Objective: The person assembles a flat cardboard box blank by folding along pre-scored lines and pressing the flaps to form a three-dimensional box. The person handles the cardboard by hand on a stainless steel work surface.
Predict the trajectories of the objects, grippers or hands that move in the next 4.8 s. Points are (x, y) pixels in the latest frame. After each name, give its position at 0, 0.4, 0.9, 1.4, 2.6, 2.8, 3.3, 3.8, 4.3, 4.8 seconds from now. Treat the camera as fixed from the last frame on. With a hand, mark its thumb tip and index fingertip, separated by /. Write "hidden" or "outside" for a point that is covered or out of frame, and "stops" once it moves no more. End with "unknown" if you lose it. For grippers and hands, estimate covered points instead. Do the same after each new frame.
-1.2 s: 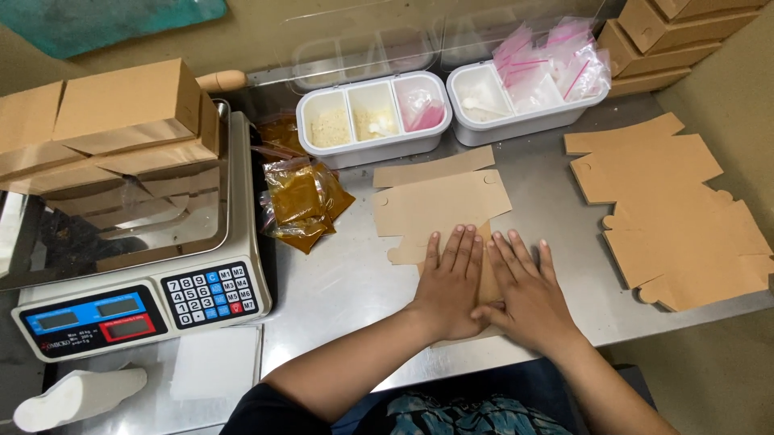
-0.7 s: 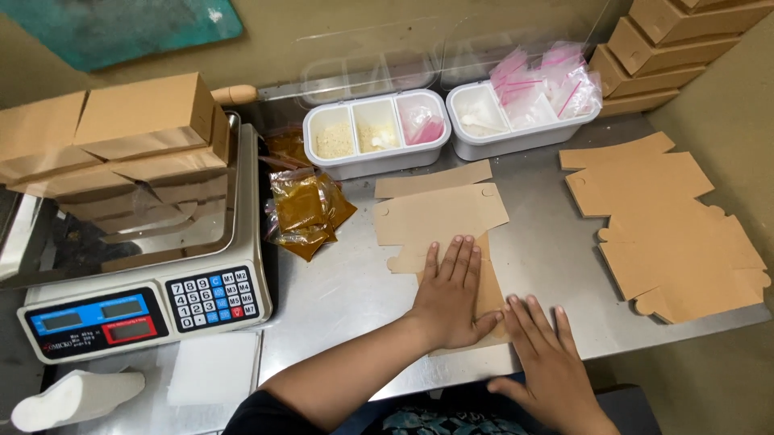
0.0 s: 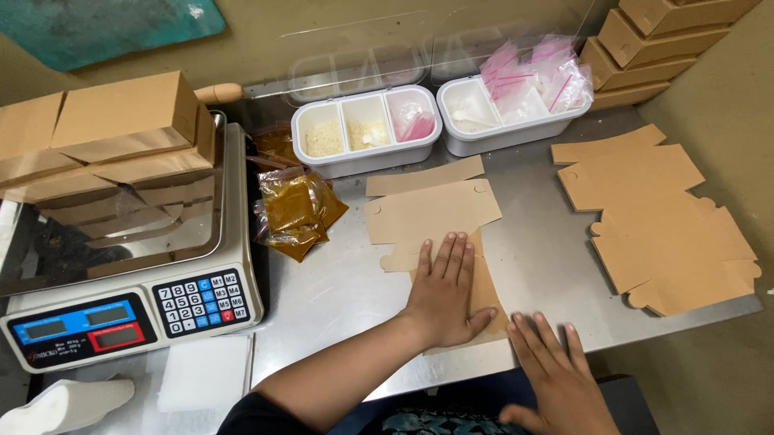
right hand: (491, 416)/(508, 325) (473, 343)/(489, 274) (481, 387)/(500, 306) (460, 308)/(483, 251) (468, 313)/(488, 257) (483, 395)/(504, 304) (467, 292)/(483, 243) (520, 362)/(509, 311) (487, 281)/(482, 240) (524, 368)/(511, 320)

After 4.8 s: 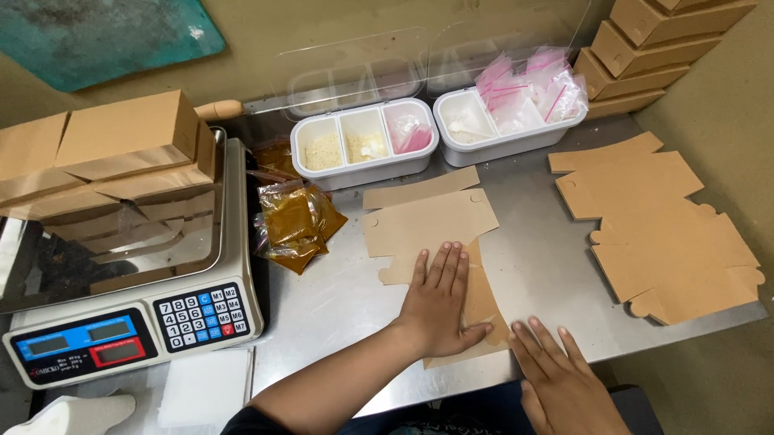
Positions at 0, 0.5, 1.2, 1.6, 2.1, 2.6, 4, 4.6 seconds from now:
left hand: (493, 327)/(465, 255) (485, 327)/(466, 259) (486, 325)/(464, 258) (488, 325)/(464, 258) (486, 328)/(466, 260) (468, 325)/(463, 257) (431, 322)/(384, 264) (436, 344)/(412, 284)
right hand: (524, 382)/(509, 333) (487, 300)/(484, 265) (485, 299)/(483, 268) (499, 332)/(492, 292) (488, 319)/(480, 280) (460, 305)/(464, 266) (428, 334)/(425, 274) (430, 336)/(419, 275)

